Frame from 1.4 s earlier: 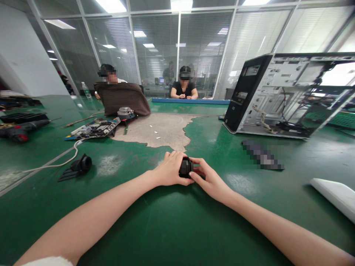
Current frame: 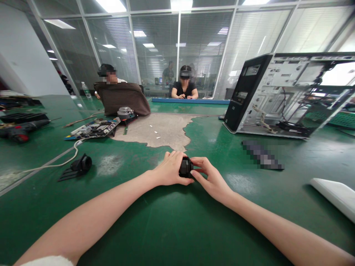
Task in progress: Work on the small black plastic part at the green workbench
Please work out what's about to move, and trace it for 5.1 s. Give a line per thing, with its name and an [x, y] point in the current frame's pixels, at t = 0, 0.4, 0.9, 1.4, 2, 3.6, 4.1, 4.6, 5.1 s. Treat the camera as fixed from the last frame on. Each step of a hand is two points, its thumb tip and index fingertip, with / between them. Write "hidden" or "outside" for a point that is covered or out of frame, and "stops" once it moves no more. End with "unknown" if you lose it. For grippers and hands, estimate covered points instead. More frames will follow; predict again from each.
small black plastic housing: [186, 168] [186, 168] [186, 168] [186, 167] [186, 168] [179, 172] [66, 221] [102, 201] [189, 165]
left hand: [192, 182]/[188, 159] [192, 182]/[188, 160] [192, 182]/[188, 160] [192, 181]/[188, 160] [191, 182]/[188, 160] [185, 190]/[186, 163] unknown
right hand: [193, 172]/[190, 162] [193, 173]/[189, 163] [193, 174]/[189, 161] [193, 174]/[188, 158] [193, 174]/[189, 162] [190, 186]/[188, 166] [53, 238]/[85, 199] [98, 207]/[108, 190] [193, 168]/[194, 161]

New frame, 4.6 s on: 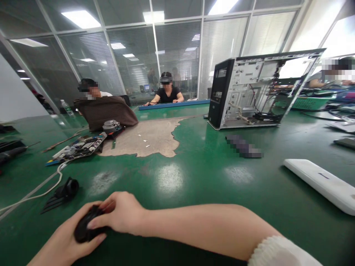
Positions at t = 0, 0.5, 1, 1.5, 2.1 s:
small black plastic housing: [90, 225] [176, 169] stops
right hand: [85, 231]/[96, 211] [180, 171]/[180, 164] [179, 170]/[179, 165] [179, 171]/[180, 168] [179, 174]/[179, 168]

